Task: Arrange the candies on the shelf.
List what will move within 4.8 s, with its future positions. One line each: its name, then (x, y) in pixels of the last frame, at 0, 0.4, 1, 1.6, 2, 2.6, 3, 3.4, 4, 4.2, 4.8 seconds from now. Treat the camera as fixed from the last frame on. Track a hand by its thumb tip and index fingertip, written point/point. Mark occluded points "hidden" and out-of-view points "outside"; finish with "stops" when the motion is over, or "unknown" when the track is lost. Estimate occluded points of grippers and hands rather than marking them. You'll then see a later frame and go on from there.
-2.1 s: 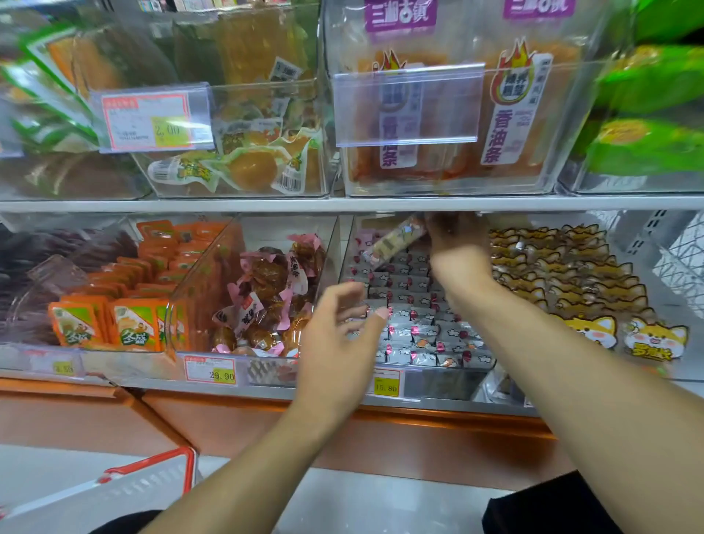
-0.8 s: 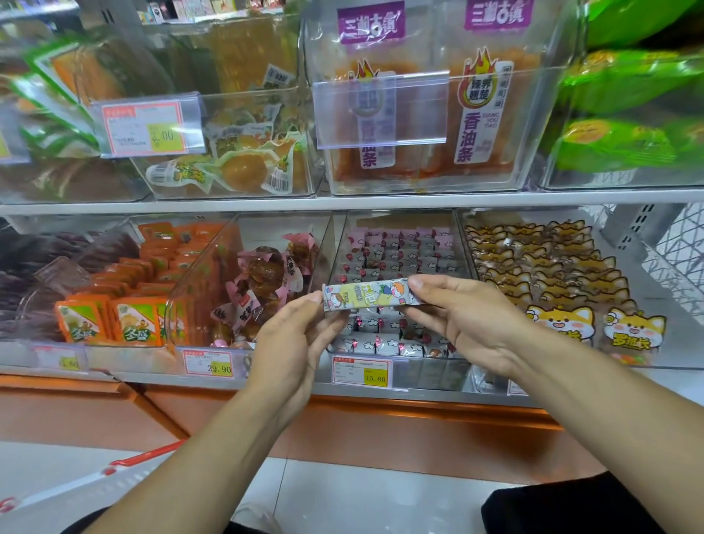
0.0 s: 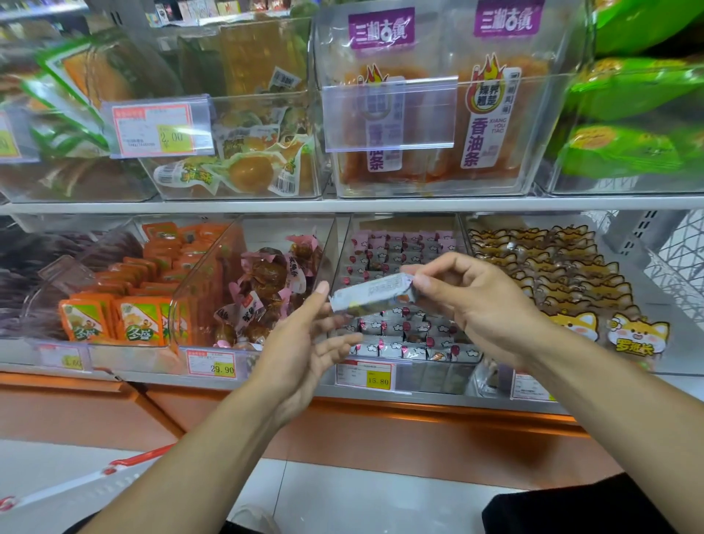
small wrapped candy bar: (372, 294) (379, 302) (387, 302) (381, 301) (393, 243) hidden hidden hidden hidden hidden hidden
small wrapped candy bar: hidden hidden hidden hidden hidden hidden hidden (372, 244) (377, 285) (374, 281) (363, 287)
left hand: (327, 288)/(345, 305) (350, 316)/(339, 298) (360, 303)/(370, 307) (368, 317)/(353, 295) (396, 342)/(390, 307) (399, 345)/(390, 306) (392, 341)/(387, 310) (357, 290)/(348, 276) (344, 283)/(341, 285) (330, 274)/(333, 276) (311, 289)/(324, 284)
right hand: (419, 282)/(417, 278) (409, 280)/(397, 292) (403, 324)/(402, 290) (406, 290)/(409, 284) (401, 243)/(409, 233) (375, 268)/(366, 267) (365, 245)/(356, 251) (401, 218)/(396, 214) (411, 277)/(403, 280) (410, 278)/(405, 280) (403, 279)/(401, 278)

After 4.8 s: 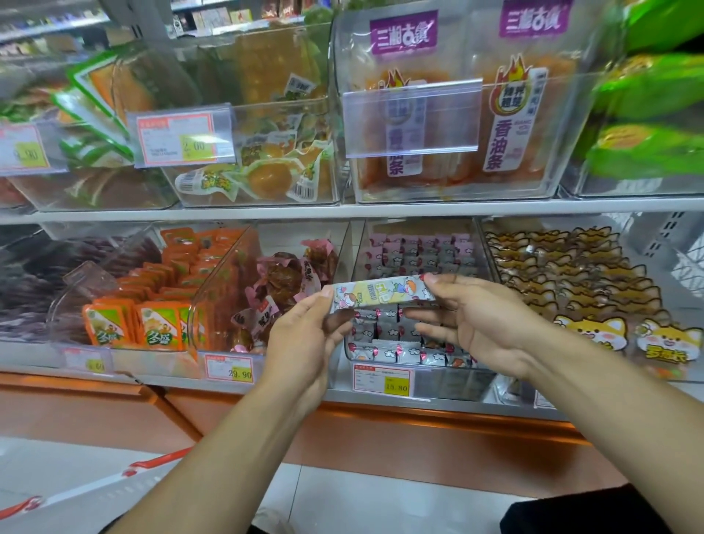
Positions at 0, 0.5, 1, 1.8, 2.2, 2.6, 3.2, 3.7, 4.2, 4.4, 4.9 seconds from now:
small wrapped candy bar: (381, 292) (392, 297) (387, 306) (389, 292) (386, 287) (384, 303) (410, 288) (390, 245) hidden hidden hidden
left hand: (329, 294)/(341, 289) (338, 286)/(351, 298) (374, 314)/(360, 296) (346, 298)/(352, 294) (333, 289)/(336, 290) (345, 304)/(336, 298) (385, 337)/(375, 304) (427, 362)/(403, 302) (425, 370)/(409, 311) stops
right hand: (422, 284)/(420, 283) (407, 318)/(396, 290) (410, 301)/(400, 288) (432, 288)/(415, 283) (428, 280)/(425, 277) (425, 315)/(417, 293) (425, 278)/(426, 276) (386, 245)/(402, 234) (370, 271)/(369, 260) (375, 274)/(370, 261) (376, 273)/(369, 277)

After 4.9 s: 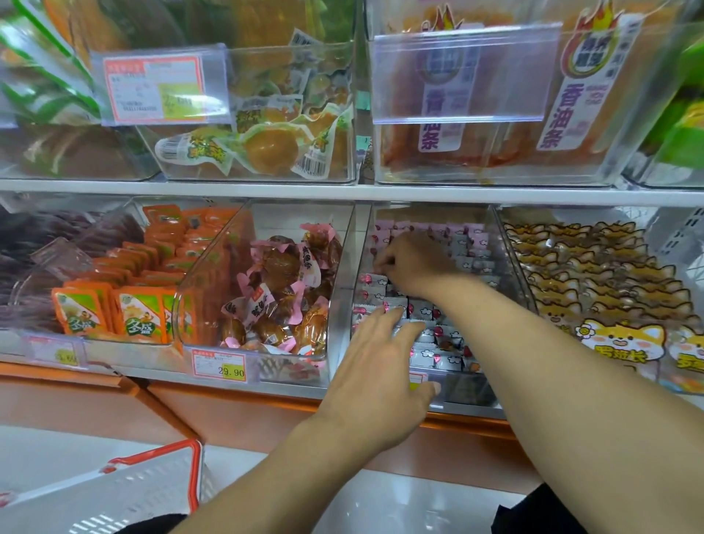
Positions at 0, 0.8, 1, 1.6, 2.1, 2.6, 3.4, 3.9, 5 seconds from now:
small wrapped candy bar: hidden (395, 218) (398, 255) (413, 298) (410, 299) (419, 321) (422, 316) (418, 311) (395, 227)
left hand: (440, 376)/(424, 309) (418, 330)/(413, 302) (385, 309)/(365, 287) (365, 296)/(368, 297) (356, 291)/(360, 304) (380, 294)/(386, 312) (398, 303)/(399, 312) (408, 327)/(389, 302) (443, 344)/(417, 289)
right hand: (383, 263)/(375, 267) (429, 197)/(433, 200) (440, 244)/(430, 237) (464, 300)/(453, 298) (463, 283)/(443, 291) (439, 345)/(440, 304) (453, 326)/(439, 295) (454, 310)/(434, 309) (393, 232)/(402, 214)

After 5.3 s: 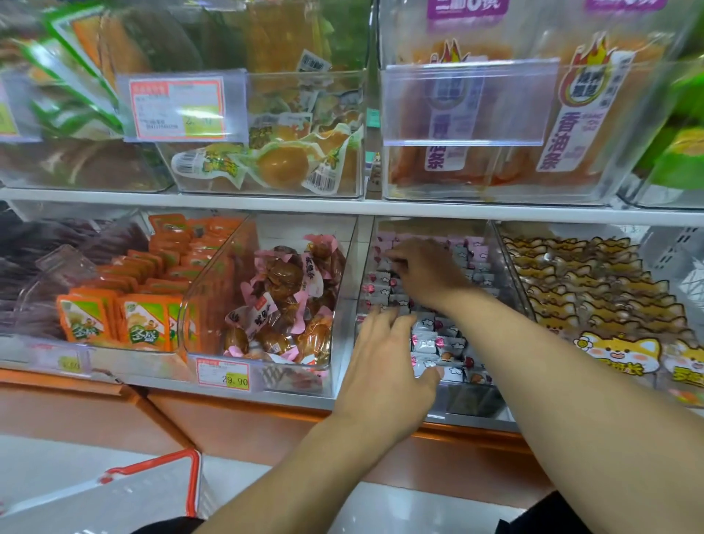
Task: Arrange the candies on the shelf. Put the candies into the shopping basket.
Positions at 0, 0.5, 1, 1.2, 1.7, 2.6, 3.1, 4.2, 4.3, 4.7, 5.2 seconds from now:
small wrapped candy bar: hidden hidden hidden hidden (413, 233) (328, 355) (118, 435) outside outside outside outside
left hand: (442, 359)/(417, 301) (445, 357)/(419, 301) (443, 363)/(416, 301) (445, 363)/(420, 300) (429, 319)/(413, 277) (312, 321)/(310, 323) (93, 406)/(93, 408) outside outside outside (268, 518)/(278, 512)
right hand: (396, 265)/(381, 254) (383, 258)/(380, 257) (412, 255)/(403, 255) (402, 252)/(397, 257) (445, 213)/(448, 209) (337, 352)/(337, 319) (121, 423)/(118, 394) outside/(262, 528) outside outside (268, 498)/(267, 504)

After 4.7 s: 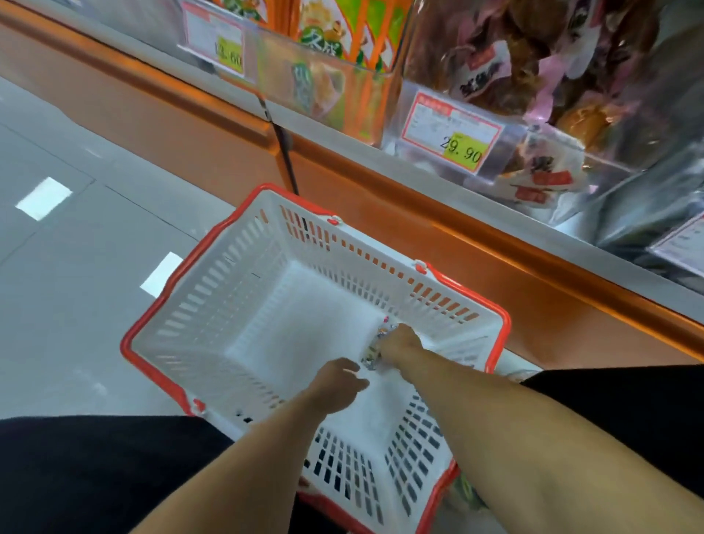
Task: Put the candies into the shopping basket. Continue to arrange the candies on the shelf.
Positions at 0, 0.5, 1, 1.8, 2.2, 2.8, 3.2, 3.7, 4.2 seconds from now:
small wrapped candy bar: (378, 345) (390, 368) (390, 368) hidden hidden hidden hidden hidden hidden
left hand: (365, 383)/(356, 372) (406, 320)/(421, 319) outside outside outside outside outside outside outside
right hand: (380, 345)/(390, 336) (409, 302)/(402, 306) outside outside outside outside outside outside outside

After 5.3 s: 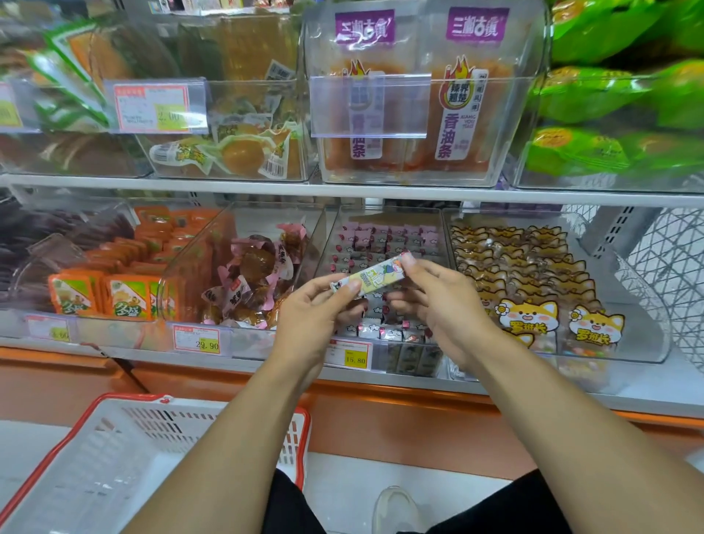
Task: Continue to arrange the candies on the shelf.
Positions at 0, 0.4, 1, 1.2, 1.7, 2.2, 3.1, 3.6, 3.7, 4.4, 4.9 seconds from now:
small wrapped candy bar: (372, 277) (370, 270) (382, 233) (378, 240) hidden hidden hidden hidden hidden hidden hidden
small wrapped candy bar: hidden hidden hidden hidden hidden (398, 220) (367, 271) (359, 270) (365, 274) (372, 270) (378, 263)
left hand: (359, 283)/(352, 278) (338, 268)/(343, 276) (387, 289)/(378, 276) (384, 290)/(376, 279) (384, 292)/(377, 282) (381, 288)/(377, 277) (322, 271)/(329, 282) (312, 273)/(312, 291) (318, 278)/(319, 294) (358, 276)/(343, 269) (342, 265)/(344, 284)
right hand: (402, 260)/(391, 266) (393, 263)/(394, 265) (388, 230)/(387, 222) (383, 240)/(377, 230) (409, 242)/(407, 239) (426, 210)/(413, 215) (409, 271)/(400, 266) (383, 265)/(389, 249) (376, 273)/(380, 249) (398, 248)/(392, 253) (393, 256)/(399, 250)

